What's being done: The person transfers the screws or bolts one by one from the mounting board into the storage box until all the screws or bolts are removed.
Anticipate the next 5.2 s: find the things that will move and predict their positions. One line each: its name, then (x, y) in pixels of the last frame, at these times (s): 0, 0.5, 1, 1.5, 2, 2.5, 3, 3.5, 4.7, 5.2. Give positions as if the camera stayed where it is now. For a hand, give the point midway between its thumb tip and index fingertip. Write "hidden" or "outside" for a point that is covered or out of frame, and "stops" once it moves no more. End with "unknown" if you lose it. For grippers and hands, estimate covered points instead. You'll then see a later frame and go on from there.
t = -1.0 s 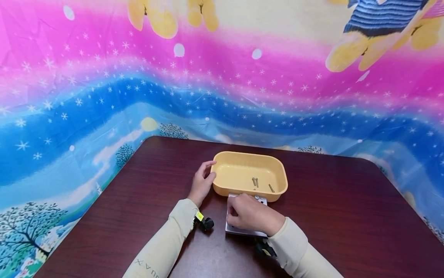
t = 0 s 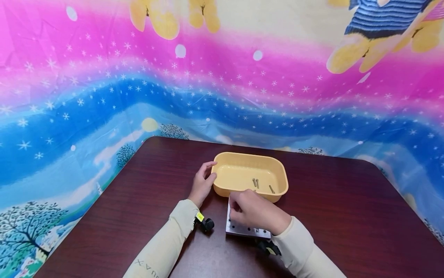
small metal screw: (230, 219) (238, 206) (246, 194) (258, 186) (263, 186) stops
right hand: (236, 212) (244, 198) (253, 188) (263, 182) stops

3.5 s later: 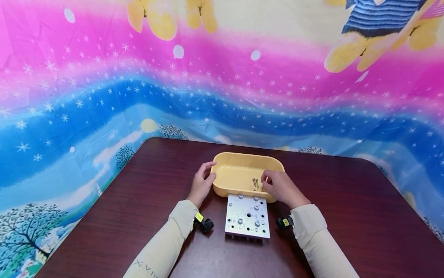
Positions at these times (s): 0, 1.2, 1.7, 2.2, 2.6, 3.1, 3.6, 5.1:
right hand: (266, 184) (265, 184) (265, 182) (260, 178) (253, 182) (241, 193) (234, 201) (232, 204)

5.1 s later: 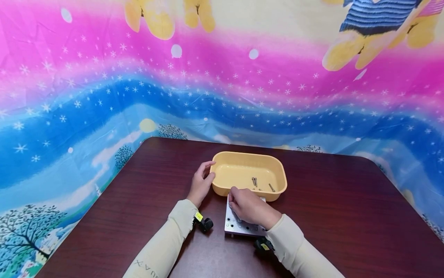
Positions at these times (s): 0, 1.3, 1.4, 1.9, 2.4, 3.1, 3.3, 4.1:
small metal screw: (230, 202) (229, 201) (229, 201) (229, 201) (230, 200) (230, 201) (231, 200) (242, 188)
right hand: (232, 203) (231, 201) (231, 201) (231, 199) (231, 197) (232, 196) (233, 196) (245, 183)

